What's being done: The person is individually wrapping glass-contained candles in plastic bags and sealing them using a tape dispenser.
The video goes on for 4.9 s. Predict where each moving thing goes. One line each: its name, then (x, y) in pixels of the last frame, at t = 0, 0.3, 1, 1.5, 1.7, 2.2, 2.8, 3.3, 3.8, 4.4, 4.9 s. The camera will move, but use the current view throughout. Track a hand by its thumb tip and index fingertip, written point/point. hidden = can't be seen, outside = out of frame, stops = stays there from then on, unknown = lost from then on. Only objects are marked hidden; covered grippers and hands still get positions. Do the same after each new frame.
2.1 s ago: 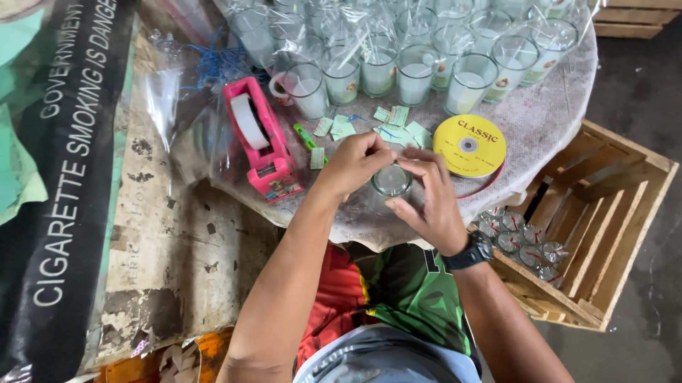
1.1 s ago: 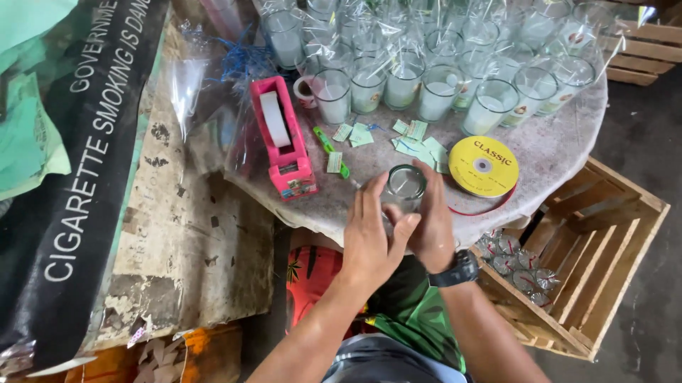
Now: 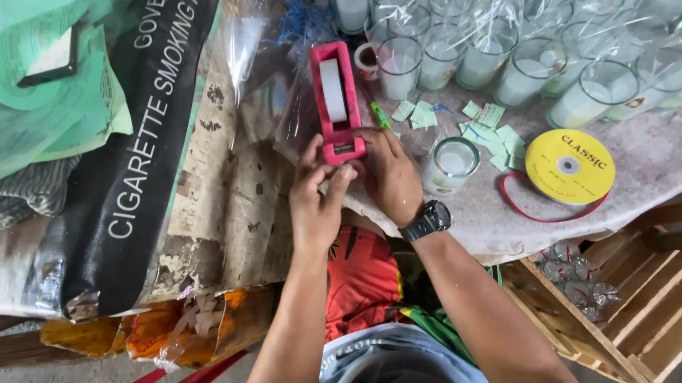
left hand: (346, 171)/(350, 172) (350, 175)/(351, 176) (329, 191)/(333, 191) (452, 165)/(460, 170) (455, 161)/(464, 166) (463, 166)/(465, 162) (470, 133)/(462, 140) (462, 130)/(454, 135) (432, 120)/(432, 121) (470, 202)/(469, 144) (495, 226)/(483, 154)
right hand: (347, 159)/(353, 136) (351, 159)/(357, 136) (428, 209)/(425, 181) (466, 186)/(470, 152) (448, 194)/(465, 153) (462, 172)/(466, 162) (459, 174)/(466, 162) (463, 176)/(490, 143) (454, 179)/(457, 138) (456, 185)/(457, 134) (456, 192)/(459, 133)

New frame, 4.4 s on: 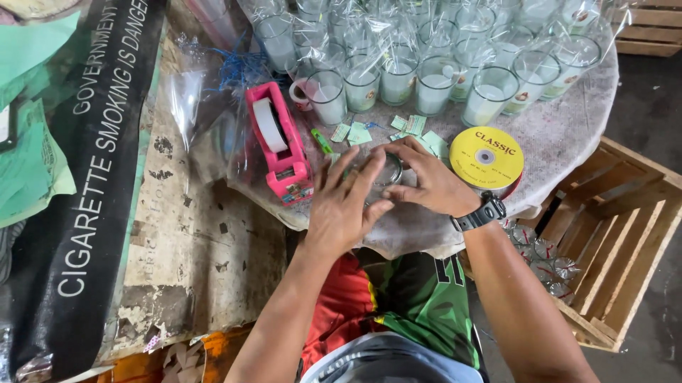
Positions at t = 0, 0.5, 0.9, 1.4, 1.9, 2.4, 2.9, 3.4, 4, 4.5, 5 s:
glass candle in clear plastic wrap: (386, 172) (389, 172) (378, 176) (377, 176) (389, 179) (436, 201) (540, 38) outside (559, 11) stops
left hand: (391, 204)/(380, 155) (414, 221)/(393, 161) (342, 221)/(329, 184) (366, 224)/(349, 186) (365, 224)/(343, 191) (457, 256)/(409, 159) (535, 52)/outside outside outside outside outside
right hand: (384, 192)/(378, 148) (384, 198)/(380, 147) (380, 194)/(374, 137) (363, 199)/(380, 137) (387, 184)/(393, 161) (440, 196)/(448, 171) (582, 150)/(571, 117) (567, 110)/(563, 96) (561, 113)/(563, 98) stops

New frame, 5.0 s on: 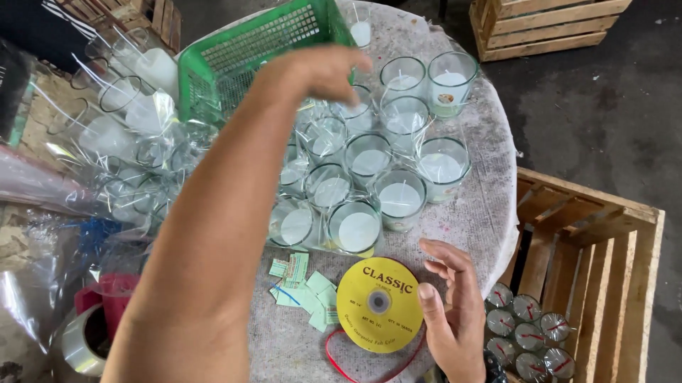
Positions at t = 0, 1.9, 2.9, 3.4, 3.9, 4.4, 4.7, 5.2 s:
left hand: (351, 109)/(371, 69) (23, 342)/(34, 345) outside outside (14, 292)/outside outside outside outside

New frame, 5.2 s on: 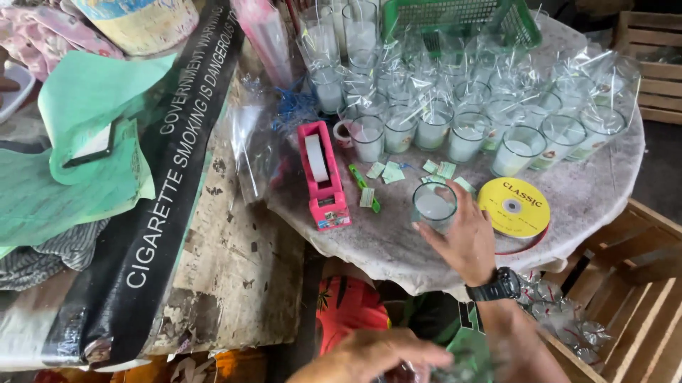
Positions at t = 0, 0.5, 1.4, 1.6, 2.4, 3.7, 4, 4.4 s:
glass candle with picture label: (434, 206) (436, 296) (442, 300) (441, 302) (450, 302) (460, 311) (453, 314) (435, 315)
clear plastic sheet: (437, 364) (404, 282) (400, 282) (393, 287) (394, 293) (443, 288) (443, 291) (427, 301)
left hand: (406, 375)/(432, 344) (374, 260)/(370, 231) (343, 255)/(337, 221) (339, 255)/(332, 220) (331, 257)/(322, 228) (315, 205)/(317, 216) (335, 217)/(338, 222) (316, 230)/(318, 228)
right hand: (415, 232)/(452, 186) (461, 292)/(426, 268) (465, 319)/(451, 267) (458, 327)/(461, 300) (477, 314)/(456, 271) (485, 326)/(462, 277) (477, 326)/(457, 280) (461, 328)/(446, 282)

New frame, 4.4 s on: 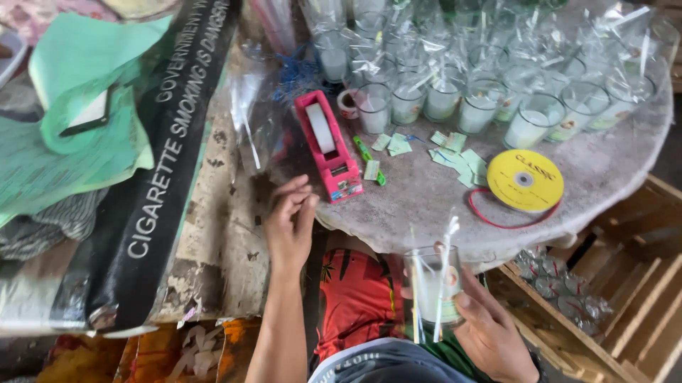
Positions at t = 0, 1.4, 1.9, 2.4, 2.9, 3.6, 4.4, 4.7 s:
glass candle with picture label: (435, 285) (428, 302) (470, 295) (481, 293) (474, 290) (471, 297) (455, 302) (466, 297)
clear plastic sheet: (426, 271) (413, 283) (435, 288) (430, 257) (448, 256) (460, 261) (462, 266) (471, 264)
left hand: (315, 199)/(317, 198) (408, 291)/(410, 229) (386, 291)/(413, 291) (364, 225)/(375, 234) (397, 212)/(396, 223) (418, 230)/(415, 239) (436, 251)/(423, 262) (436, 289)/(421, 287)
right hand: (460, 298)/(447, 253) (447, 324)/(445, 252) (515, 317)/(469, 252) (528, 288)/(464, 248) (533, 283)/(453, 257) (513, 292)/(456, 262) (485, 300)/(444, 270) (497, 295)/(441, 258)

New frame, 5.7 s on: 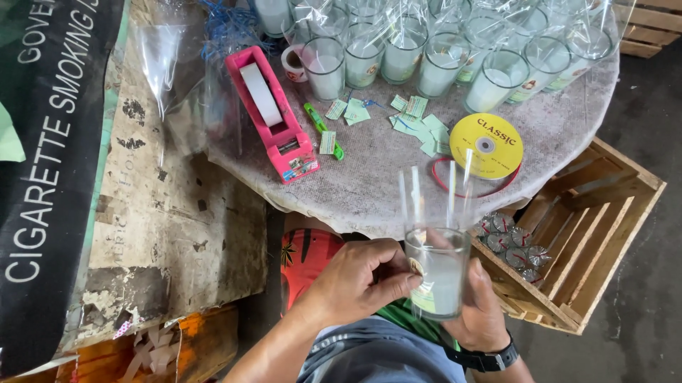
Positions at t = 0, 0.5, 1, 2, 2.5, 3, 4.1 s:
glass candle with picture label: (437, 273) (423, 265) (341, 189) (400, 233) (412, 253) (420, 246) (443, 253)
clear plastic sheet: (437, 236) (437, 226) (350, 160) (402, 198) (417, 208) (432, 210) (441, 214)
left hand: (419, 280)/(403, 278) (373, 254)/(369, 259) (288, 126)/(285, 135) (326, 216)/(322, 223) (402, 259)/(367, 261) (409, 260)/(380, 264) (418, 256)/(393, 194)
right hand: (470, 262)/(427, 233) (420, 276)/(406, 229) (356, 182)/(323, 165) (406, 238)/(392, 187) (416, 265)/(404, 199) (423, 265)/(421, 195) (462, 269)/(438, 199)

